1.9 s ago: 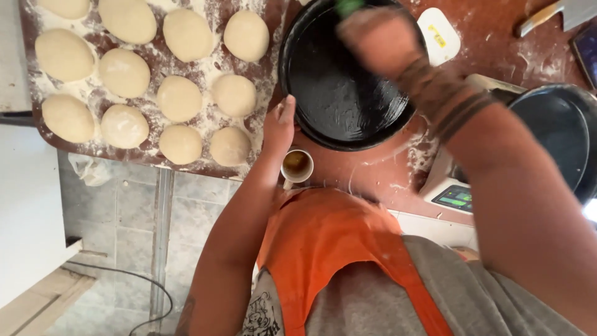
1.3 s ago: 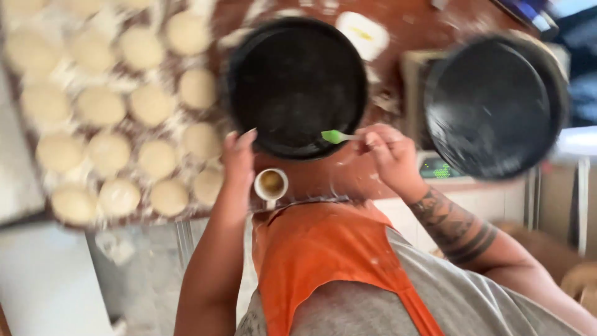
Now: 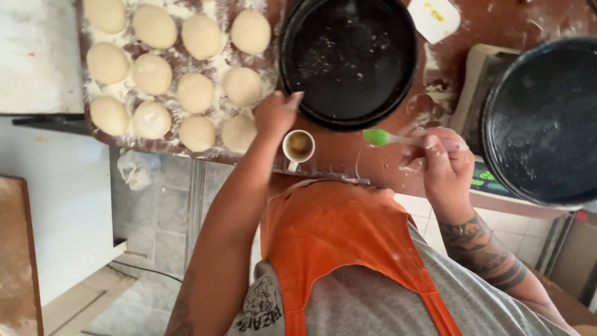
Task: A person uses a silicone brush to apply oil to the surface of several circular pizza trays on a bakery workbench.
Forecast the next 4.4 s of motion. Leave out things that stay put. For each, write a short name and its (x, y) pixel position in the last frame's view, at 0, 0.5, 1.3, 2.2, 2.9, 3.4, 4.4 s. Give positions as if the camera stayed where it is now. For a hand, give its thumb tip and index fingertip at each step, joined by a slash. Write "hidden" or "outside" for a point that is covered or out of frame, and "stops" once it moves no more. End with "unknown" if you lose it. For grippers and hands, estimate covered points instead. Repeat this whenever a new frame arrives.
green silicone brush: (403, 140) (420, 161) (352, 161) (323, 166) (308, 142) (331, 133) (265, 134)
round black pizza tray: (348, 58) (346, 50) (151, 247) (184, 230) (202, 218) (232, 190) (232, 188)
left hand: (300, 97)/(288, 105) (295, 77)/(288, 83) (158, 284)/(150, 278) (178, 253)/(171, 251) (182, 269)/(190, 254) (208, 236)/(214, 225) (204, 238)/(210, 232)
right hand: (431, 139)/(420, 141) (448, 162)/(432, 161) (372, 156)/(363, 172) (333, 163)/(327, 169) (312, 142)/(310, 138) (341, 124)/(337, 126) (273, 130)/(276, 140)

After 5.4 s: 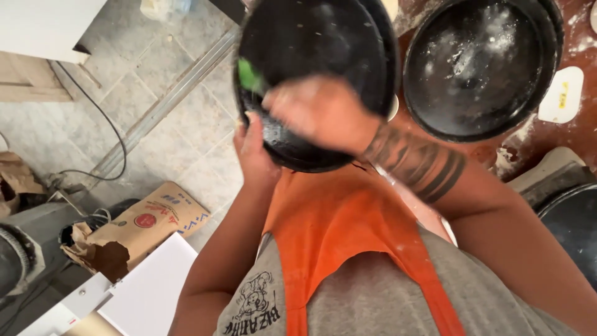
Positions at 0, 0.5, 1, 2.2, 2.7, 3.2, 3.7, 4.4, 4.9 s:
green silicone brush: (263, 91) (314, 54) (342, 49) (308, 145) (357, 142) (363, 142) (382, 121) (405, 96) (399, 106)
round black pizza tray: (315, 75) (319, 76) (308, 80) (296, 72) (320, 85) (321, 75) (349, 80) (272, 62) (289, 71)
left hand: (250, 110)/(259, 113) (252, 110)/(261, 108) (240, 116)/(249, 121) (230, 107)/(241, 111) (248, 112)/(258, 112) (243, 109)/(253, 104) (262, 119)/(271, 117) (207, 99)/(198, 107) (217, 114)/(223, 104)
right hand: (284, 99)/(278, 87) (336, 77)/(324, 75) (354, 70)/(347, 74) (328, 147)/(315, 147) (364, 132)/(359, 132) (373, 144)/(365, 139) (372, 30)/(368, 13) (418, 92)/(410, 92) (407, 105)/(402, 104)

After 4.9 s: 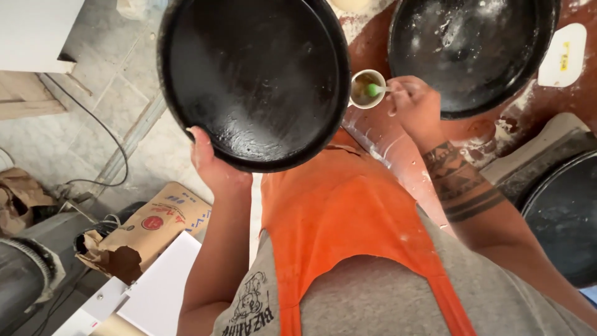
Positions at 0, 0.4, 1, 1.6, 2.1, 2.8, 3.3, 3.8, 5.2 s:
green silicone brush: (386, 90) (397, 77) (372, 9) (511, 136) outside outside outside (532, 140) (367, 96)
round black pizza tray: (255, 73) (280, 76) (307, 82) (441, 71) outside (562, 242) stops
round black pizza tray: (472, 43) (472, 43) (472, 43) (472, 43) (472, 43) (472, 43) (423, 15) (150, 109) (235, 91)
left hand: (192, 122)/(199, 110) (217, 121)/(226, 109) (240, 124)/(248, 138) (351, 82)/(360, 68) (584, 194)/(573, 171) (394, 34)/(375, 37) outside (136, 141)/(141, 143) (178, 128)/(180, 121)
right hand: (394, 88)/(389, 87) (426, 70)/(415, 67) (379, 30)/(375, 20) (553, 161)/(506, 153) outside outside outside (585, 168)/(564, 159) (365, 92)/(368, 88)

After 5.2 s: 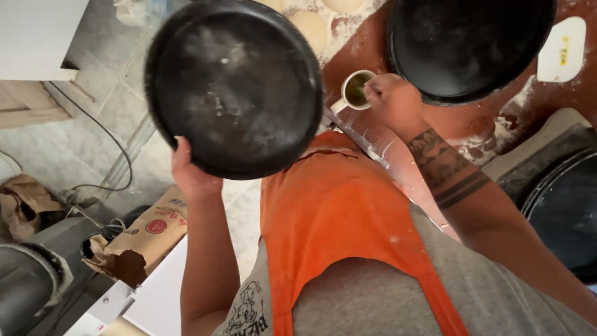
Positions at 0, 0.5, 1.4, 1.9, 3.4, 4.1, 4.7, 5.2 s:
green silicone brush: (368, 91) (407, 89) (320, 123) (257, 80) (317, 63) (369, 86) (375, 92) hidden
round black pizza tray: (234, 90) (253, 81) (250, 82) (294, 80) (280, 74) (241, 72) (260, 77) (276, 83)
left hand: (179, 128)/(180, 121) (198, 111)/(206, 101) (202, 117)/(215, 107) (234, 107)/(241, 98) (211, 120)/(221, 115) (185, 120)/(188, 111) (201, 112)/(210, 105) (214, 123)/(225, 121)
right hand: (365, 87)/(368, 83) (428, 85)/(422, 86) (336, 115)/(326, 113) (282, 84)/(273, 94) (351, 60)/(333, 63) (371, 84)/(371, 78) (396, 82)/(386, 85) outside/(377, 10)

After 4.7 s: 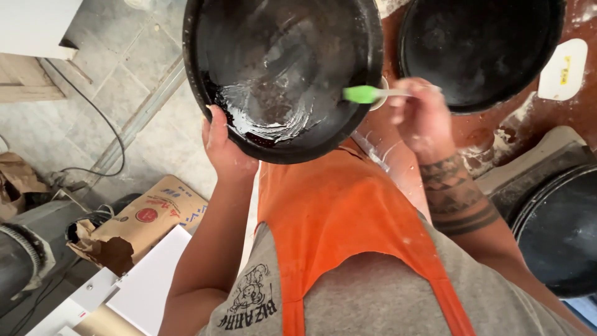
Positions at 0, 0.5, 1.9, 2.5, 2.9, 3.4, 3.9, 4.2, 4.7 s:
green silicone brush: (384, 93) hidden (334, 75) (282, 111) (289, 78) (353, 45) (411, 16) (326, 136) (337, 136)
round black pizza tray: (283, 63) (296, 71) (308, 64) (318, 70) (327, 80) (330, 76) (319, 68) (292, 54) (317, 56)
left hand: (212, 98)/(221, 92) (223, 110)/(235, 109) (232, 102)/(241, 103) (243, 102)/(254, 95) (253, 107)/(263, 90) (258, 107)/(267, 97) (236, 106)/(246, 111) (241, 111)/(221, 94) (233, 95)/(241, 77)
right hand: (406, 85)/(395, 87) outside/(394, 12) (362, 96)/(355, 96) (313, 116)/(311, 124) (328, 78)/(322, 81) (402, 3)/(396, 18) (427, 26)/(416, 37) (348, 141)/(338, 139) (356, 145)/(345, 140)

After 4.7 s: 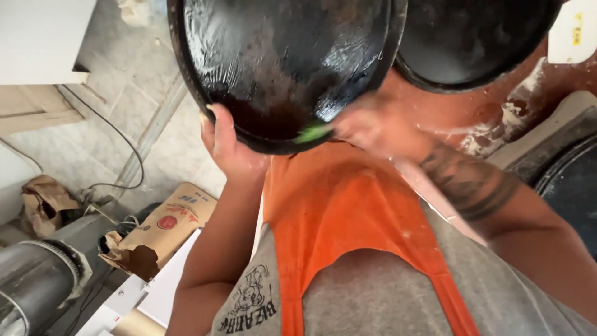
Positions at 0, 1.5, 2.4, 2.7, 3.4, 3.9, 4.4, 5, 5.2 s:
green silicone brush: (330, 128) (412, 22) outside outside (479, 156) (489, 144) (413, 100) (363, 79) (367, 75)
round black pizza tray: (287, 51) (312, 55) (549, 164) outside (596, 204) stops
round black pizza tray: (474, 30) (474, 30) (474, 30) (474, 30) (474, 30) (486, 1) outside (227, 83) (239, 91)
left hand: (216, 99)/(223, 81) (241, 118)/(250, 105) (551, 123)/(534, 122) outside/(595, 159) (398, 15)/(382, 20) outside (221, 12)/outside (179, 133)/(190, 129) (187, 130)/(197, 126)
right hand: (351, 135)/(338, 132) (410, 40)/(413, 43) outside outside (508, 174)/(485, 169) (513, 156)/(485, 153) (428, 100)/(417, 117) (364, 82)/(366, 77) (371, 74)/(372, 73)

